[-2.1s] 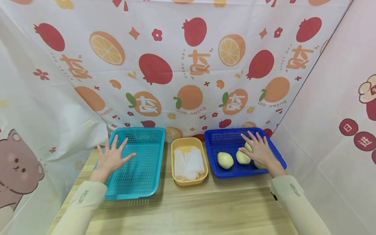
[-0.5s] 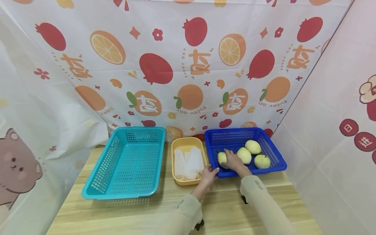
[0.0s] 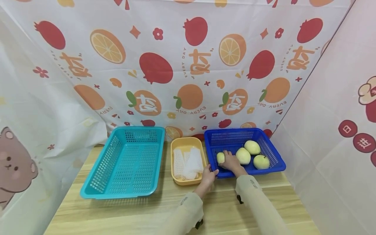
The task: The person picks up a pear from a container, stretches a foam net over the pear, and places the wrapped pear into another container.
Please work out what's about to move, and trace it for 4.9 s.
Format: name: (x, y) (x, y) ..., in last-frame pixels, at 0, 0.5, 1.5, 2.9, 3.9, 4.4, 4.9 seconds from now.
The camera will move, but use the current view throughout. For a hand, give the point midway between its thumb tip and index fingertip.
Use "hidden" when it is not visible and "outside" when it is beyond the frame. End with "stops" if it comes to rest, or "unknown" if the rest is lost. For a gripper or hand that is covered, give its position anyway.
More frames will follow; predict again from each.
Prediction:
yellow pear: (223, 159) (223, 160) (224, 155) (198, 181) (193, 197) (192, 200) (190, 201)
left hand: (207, 167) (208, 167) (206, 166) (185, 179) (183, 196) (183, 200) (182, 201)
right hand: (212, 159) (211, 160) (213, 153) (188, 179) (183, 197) (181, 200) (181, 202)

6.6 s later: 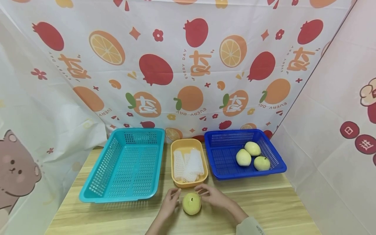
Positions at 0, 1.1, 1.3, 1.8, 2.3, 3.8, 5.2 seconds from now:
white foam net: (194, 164) (194, 164) (193, 163) (191, 164) (191, 164) (195, 165) (194, 183)
right hand: (186, 194) (183, 168) (184, 168) (181, 169) (186, 167) (189, 173) (186, 178)

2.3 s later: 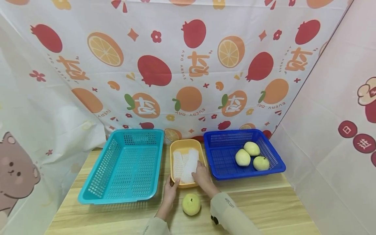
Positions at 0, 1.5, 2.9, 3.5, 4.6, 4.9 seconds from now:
white foam net: (190, 164) (194, 165) (194, 183) (199, 187) (200, 181) (194, 181)
left hand: (164, 177) (164, 178) (183, 187) (181, 184) (180, 188) (172, 179)
right hand: (186, 167) (188, 173) (186, 178) (185, 177) (192, 168) (190, 172)

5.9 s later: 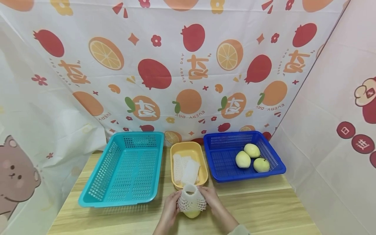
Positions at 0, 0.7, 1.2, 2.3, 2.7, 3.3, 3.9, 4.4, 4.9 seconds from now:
white foam net: (192, 198) (192, 198) (192, 203) (193, 206) stops
left hand: (172, 192) (173, 190) (173, 196) (172, 199) (171, 200) (171, 200) (168, 201) (175, 207) (182, 208)
right hand: (187, 190) (188, 189) (188, 193) (190, 195) (191, 196) (191, 196) (194, 196) (191, 201) (185, 207)

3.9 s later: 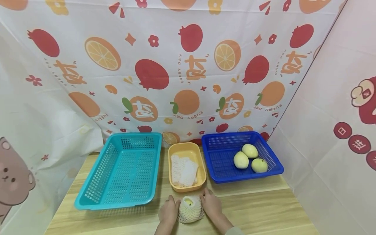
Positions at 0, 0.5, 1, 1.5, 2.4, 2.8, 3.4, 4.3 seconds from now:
yellow pear: (190, 208) (190, 208) (190, 208) (191, 207) (191, 179) (190, 177) (189, 180) (188, 185)
white foam net: (190, 210) (190, 209) (190, 208) (191, 208) (191, 180) (190, 179) (189, 181) (188, 185)
left hand: (166, 202) (173, 209) (180, 209) (179, 209) unknown
right hand: (192, 197) (189, 202) (183, 208) (183, 209) (188, 180) (189, 180) (189, 181) (187, 183)

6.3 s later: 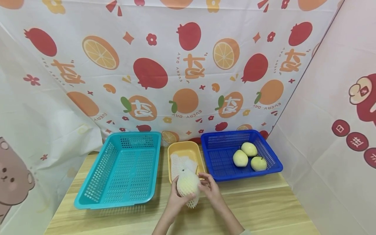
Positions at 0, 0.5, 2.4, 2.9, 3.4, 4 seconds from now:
yellow pear: (189, 185) (190, 187) (157, 188) (164, 186) (153, 176) (142, 177)
white foam net: (189, 187) (190, 187) (156, 188) (164, 186) (152, 176) (142, 176)
left hand: (177, 185) (179, 189) (144, 190) (152, 186) (137, 175) (129, 176)

